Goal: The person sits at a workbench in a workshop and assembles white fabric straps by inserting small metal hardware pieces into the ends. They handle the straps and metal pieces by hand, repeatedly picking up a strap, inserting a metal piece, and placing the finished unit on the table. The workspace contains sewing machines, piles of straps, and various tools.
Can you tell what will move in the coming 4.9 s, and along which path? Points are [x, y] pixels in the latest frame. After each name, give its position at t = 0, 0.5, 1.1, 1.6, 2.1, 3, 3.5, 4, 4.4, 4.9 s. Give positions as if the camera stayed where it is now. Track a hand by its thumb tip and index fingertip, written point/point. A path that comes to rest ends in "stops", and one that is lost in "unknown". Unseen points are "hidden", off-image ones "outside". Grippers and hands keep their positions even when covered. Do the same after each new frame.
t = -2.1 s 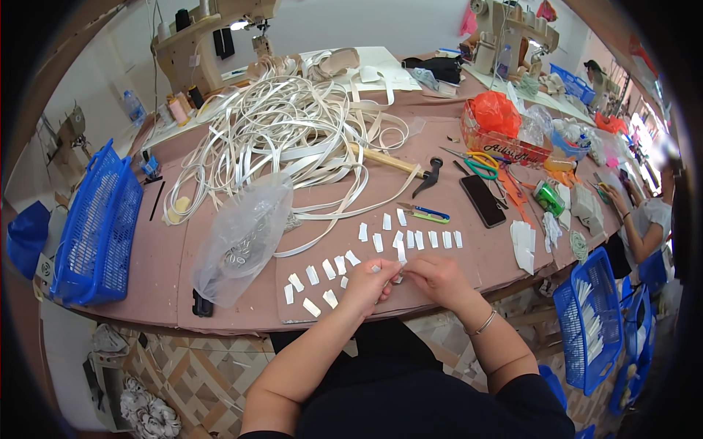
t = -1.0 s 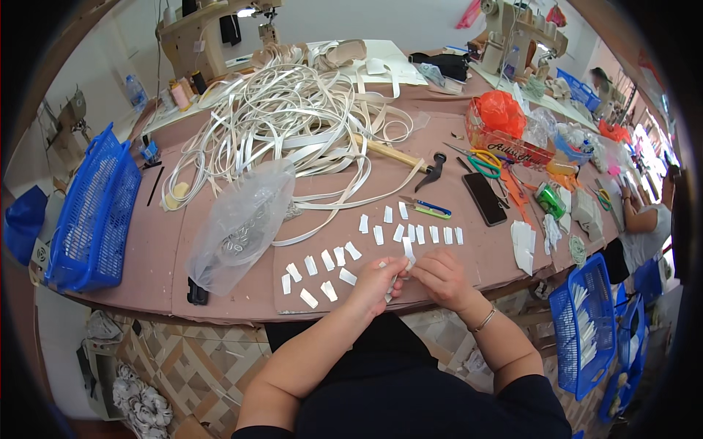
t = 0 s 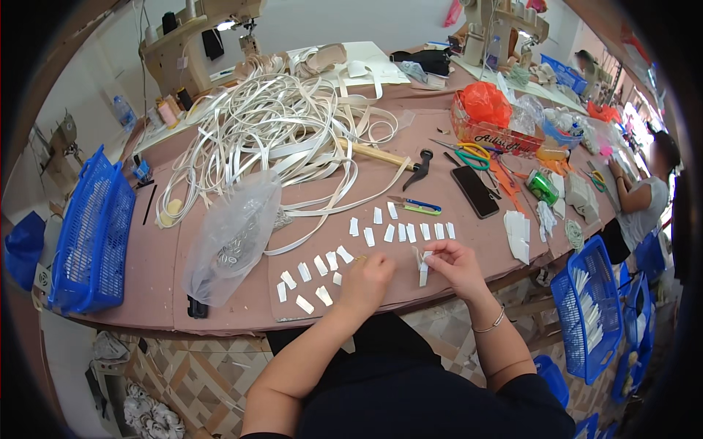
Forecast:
bunch of white backing paper strips: [379, 274] [391, 268] [382, 262] [373, 282] [349, 311] [355, 257] [340, 277] [422, 258] hidden hidden
short white strap piece: hidden hidden [399, 245] [389, 264] [364, 295] [366, 238] [371, 263] stops
left hand: [393, 270]/[391, 261] [410, 269]/[408, 261] [410, 262]/[403, 253] [394, 284]/[390, 280] [372, 313]/[368, 310] [348, 231]/[346, 231] [337, 249]/[335, 247] [424, 274]/[422, 246] [390, 319]/[395, 304] [353, 348]/[360, 342]
right hand: [428, 259]/[425, 251] [426, 257]/[423, 251] [415, 241]/[418, 233] [406, 277]/[407, 270] [385, 298]/[387, 295] [380, 231]/[374, 228] [381, 255]/[378, 247] [441, 236]/[421, 231] [614, 160]/[599, 153] [530, 187]/[526, 184]

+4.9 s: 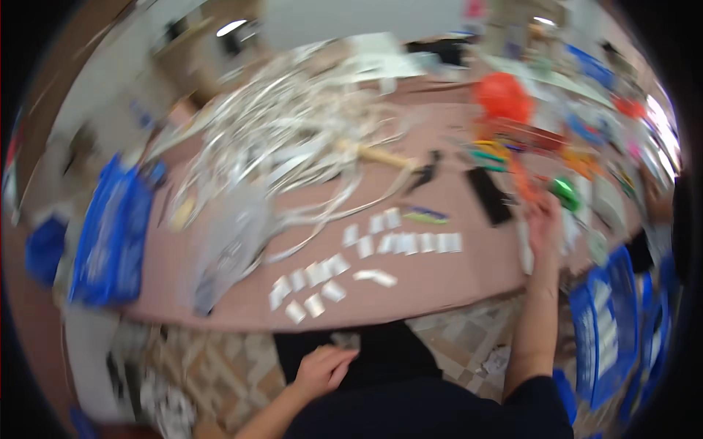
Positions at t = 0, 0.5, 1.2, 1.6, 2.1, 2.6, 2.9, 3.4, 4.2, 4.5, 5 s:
clear plastic bag of metal rings: [228, 241] [228, 241] [203, 126] [318, 126] [343, 137] [352, 141] [332, 146] stops
handful of small metal rings: hidden hidden hidden hidden hidden hidden [307, 185] [307, 225] [307, 236] stops
short white strap piece: hidden hidden hidden hidden hidden hidden hidden hidden [286, 284] [271, 282] [299, 276]
left hand: [344, 358]/[351, 352] [225, 288]/[215, 276] [188, 127]/[171, 105] [334, 175]/[322, 165] [334, 218]/[320, 181] [328, 234]/[340, 221] [310, 193]/[323, 186] [260, 256]/[262, 247] [283, 293]/[279, 288] [271, 285]/[271, 278] [293, 273]/[292, 264]
right hand: [553, 195]/[548, 191] [354, 243]/[352, 231] [215, 12]/[226, 22] [342, 66]/[345, 61] [337, 145]/[340, 139] [340, 127]/[343, 128] [325, 165]/[320, 167] [316, 224]/[318, 218] [330, 227]/[328, 231] [322, 236]/[319, 233] [304, 270]/[290, 258]

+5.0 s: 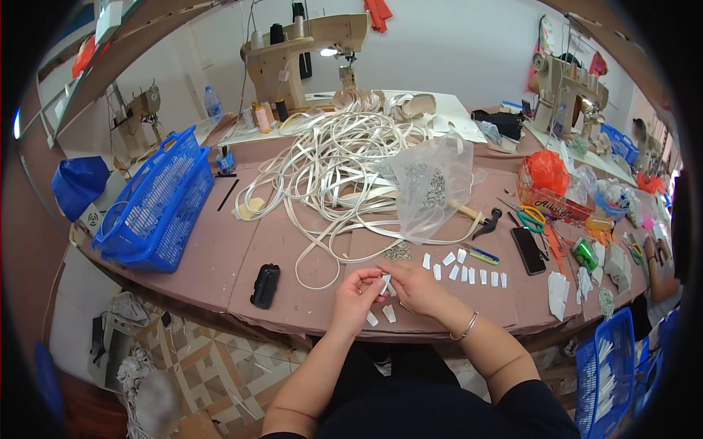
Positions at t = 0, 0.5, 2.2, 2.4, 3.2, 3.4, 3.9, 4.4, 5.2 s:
short white strap piece: [386, 284] [387, 281] [379, 288] [378, 289] [384, 297] [387, 298] [385, 303] stops
small metal ring: [387, 277] [387, 280] hidden hidden [374, 295] [377, 295] [387, 302] [384, 303] hidden
left hand: [381, 280]/[380, 273] [382, 284]/[382, 276] [377, 295]/[376, 276] [377, 297]/[375, 278] [376, 300]/[372, 276] [376, 300]/[370, 277] [384, 308]/[381, 284] [379, 310]/[376, 291] [377, 307]/[381, 301]
right hand: [392, 279]/[383, 267] [391, 287]/[387, 277] [397, 303]/[391, 292] [396, 302]/[390, 294] [396, 300]/[394, 297] [392, 302]/[394, 282] [396, 301]/[395, 292] [393, 305]/[389, 301] [391, 302]/[390, 303]

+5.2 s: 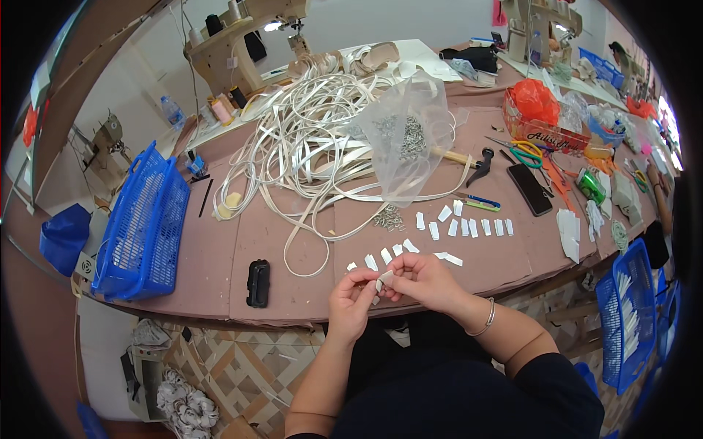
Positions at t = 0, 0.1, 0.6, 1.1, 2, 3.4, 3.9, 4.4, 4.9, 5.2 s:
short white strap piece: [383, 280] [384, 281] [386, 281] [387, 287] [388, 288] [388, 284] [389, 280] [385, 283] [384, 289] [380, 294]
left hand: [374, 285]/[377, 278] [375, 285]/[377, 279] [382, 288]/[377, 274] [385, 291]/[382, 281] [387, 291]/[383, 283] [383, 286]/[380, 281] [386, 287]/[384, 277] [380, 290]/[379, 284] [379, 295]/[383, 287] [377, 299]/[377, 296]
right hand: [387, 277]/[386, 278] [387, 280]/[385, 280] [392, 281]/[387, 281] [395, 284]/[388, 285] [398, 287]/[393, 288] [396, 283]/[392, 288] [394, 280]/[391, 281] [391, 284]/[387, 284] [391, 290]/[393, 289] [388, 296]/[388, 294]

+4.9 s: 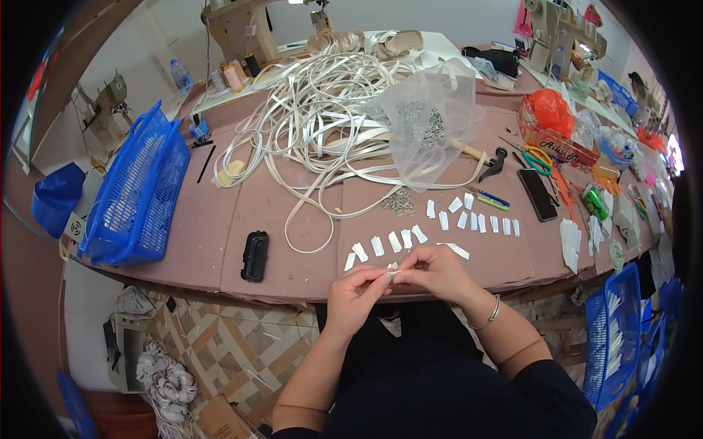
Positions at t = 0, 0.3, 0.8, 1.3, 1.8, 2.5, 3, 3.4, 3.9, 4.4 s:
short white strap piece: [392, 273] [387, 278] [381, 276] [372, 276] [334, 270] [288, 262] stops
short white strap piece: hidden hidden hidden hidden [414, 260] [414, 260] [410, 258] [422, 236] [402, 260] [411, 264]
small metal ring: hidden hidden hidden hidden hidden [399, 222] [356, 260] [371, 259] [388, 255] [401, 263]
left hand: [385, 279]/[390, 272] [382, 284]/[383, 280] [377, 282]/[379, 274] [362, 276]/[362, 276] [321, 254]/[308, 243] [396, 227]/[397, 223] [350, 262]/[351, 255] [366, 262]/[367, 254] [384, 262]/[382, 249] [391, 271]/[395, 263]
right hand: [398, 276]/[400, 274] [394, 281]/[394, 279] [390, 274]/[388, 275] [386, 280]/[379, 281] [415, 223]/[414, 220] [404, 229]/[402, 226] [414, 261]/[416, 254] [425, 239]/[424, 231] [397, 257]/[404, 252] [399, 266]/[404, 261]

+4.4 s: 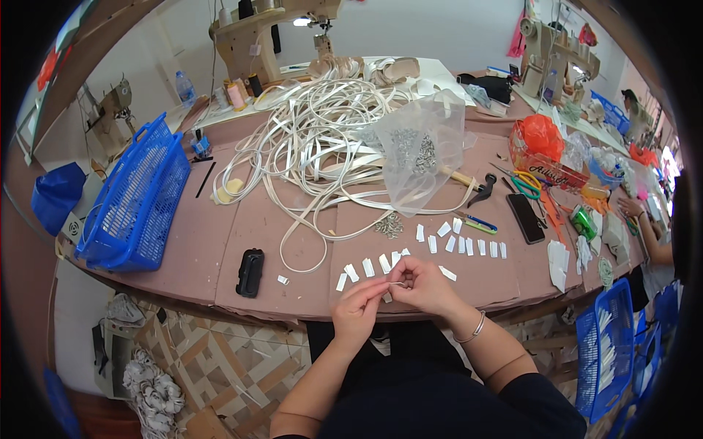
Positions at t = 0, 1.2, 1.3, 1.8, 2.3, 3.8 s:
short white strap piece: [400, 284] [395, 293] [395, 292] [390, 287] [387, 284] [382, 292]
small metal ring: [391, 283] [381, 289] [381, 289] [384, 287] hidden [385, 296]
left hand: [381, 291]/[385, 283] [377, 294]/[375, 279] [376, 293]/[372, 279] [380, 292]/[373, 276] [379, 291]/[368, 277] [377, 297]/[379, 290]
right hand: [389, 286]/[394, 281] [389, 300]/[386, 286] [389, 300]/[386, 285] [393, 291]/[390, 283] [388, 287]/[390, 282] [389, 294]/[384, 294]

